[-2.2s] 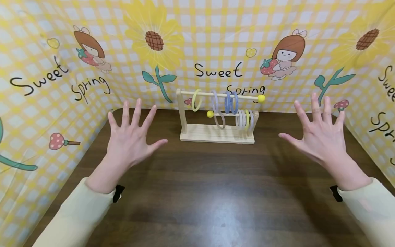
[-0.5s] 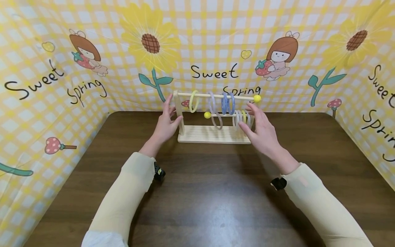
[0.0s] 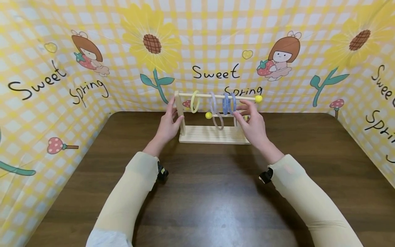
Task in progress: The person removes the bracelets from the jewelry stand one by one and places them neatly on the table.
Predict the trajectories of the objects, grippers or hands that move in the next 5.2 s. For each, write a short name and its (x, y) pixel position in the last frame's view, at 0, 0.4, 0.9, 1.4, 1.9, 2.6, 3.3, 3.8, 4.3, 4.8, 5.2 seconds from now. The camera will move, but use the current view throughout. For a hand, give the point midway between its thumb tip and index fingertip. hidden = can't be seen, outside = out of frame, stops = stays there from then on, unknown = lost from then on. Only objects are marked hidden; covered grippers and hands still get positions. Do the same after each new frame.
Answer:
blue bracelet: (234, 104) (234, 104) (234, 103) (236, 101) (249, 99) (268, 99) (285, 103) (282, 116) (274, 129) (270, 136) (268, 138)
right hand: (229, 107) (227, 106) (228, 105) (235, 102) (246, 100) (266, 100) (286, 101) (283, 112) (272, 124) (268, 130) (266, 133)

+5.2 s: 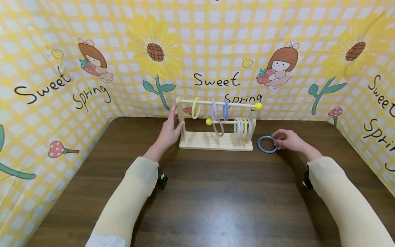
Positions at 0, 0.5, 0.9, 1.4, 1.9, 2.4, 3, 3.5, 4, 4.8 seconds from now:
blue bracelet: (226, 111) (226, 111) (226, 111) (226, 111) (226, 111) (226, 111) (226, 111) (227, 110) (229, 108) (246, 105)
right hand: (266, 139) (264, 141) (265, 138) (261, 129) (245, 125) (230, 118) (220, 115) (219, 115) (222, 114) (239, 111)

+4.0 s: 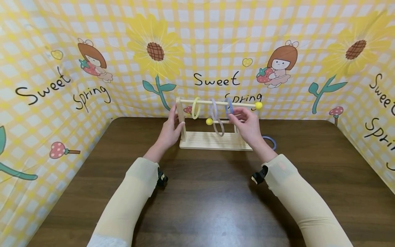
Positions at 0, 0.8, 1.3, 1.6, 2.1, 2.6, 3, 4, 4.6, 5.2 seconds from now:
blue bracelet: (230, 108) (246, 105) (259, 104) (267, 105) (278, 110) (289, 118) (292, 126) (289, 140) (289, 142) (285, 144)
right hand: (223, 113) (239, 111) (252, 111) (261, 111) (276, 114) (289, 118) (293, 122) (287, 134) (284, 137) (281, 141)

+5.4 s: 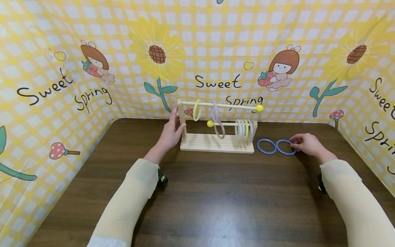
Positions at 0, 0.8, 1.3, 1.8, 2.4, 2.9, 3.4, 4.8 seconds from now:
pale lavender bracelet: (215, 113) (215, 113) (215, 113) (215, 113) (215, 113) (215, 113) (213, 112) (239, 108)
right hand: (282, 144) (276, 125) (256, 122) (232, 125) (214, 117) (208, 117) (205, 118) (231, 113)

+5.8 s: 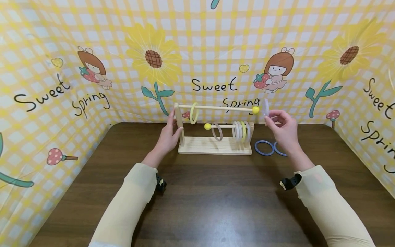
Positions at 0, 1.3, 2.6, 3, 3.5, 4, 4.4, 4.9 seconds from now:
pale lavender bracelet: (266, 110) (309, 125) (310, 146) (306, 149) stops
right hand: (259, 116) (311, 121) (311, 140) (305, 146) (303, 146) (302, 146) (302, 138) (282, 128)

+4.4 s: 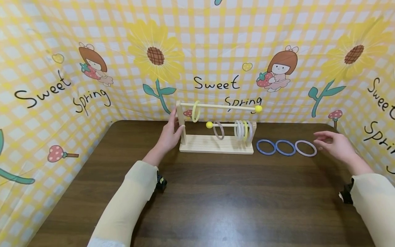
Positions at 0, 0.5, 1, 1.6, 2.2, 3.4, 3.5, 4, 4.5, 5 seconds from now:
yellow bracelet: (196, 112) (196, 112) (196, 112) (196, 112) (196, 112) (203, 113) (205, 113) (217, 113) (225, 114) (236, 115)
right hand: (305, 138) (285, 127) (257, 118) (208, 121) (188, 118) (195, 116) (197, 116) (210, 115) (222, 114) (235, 114)

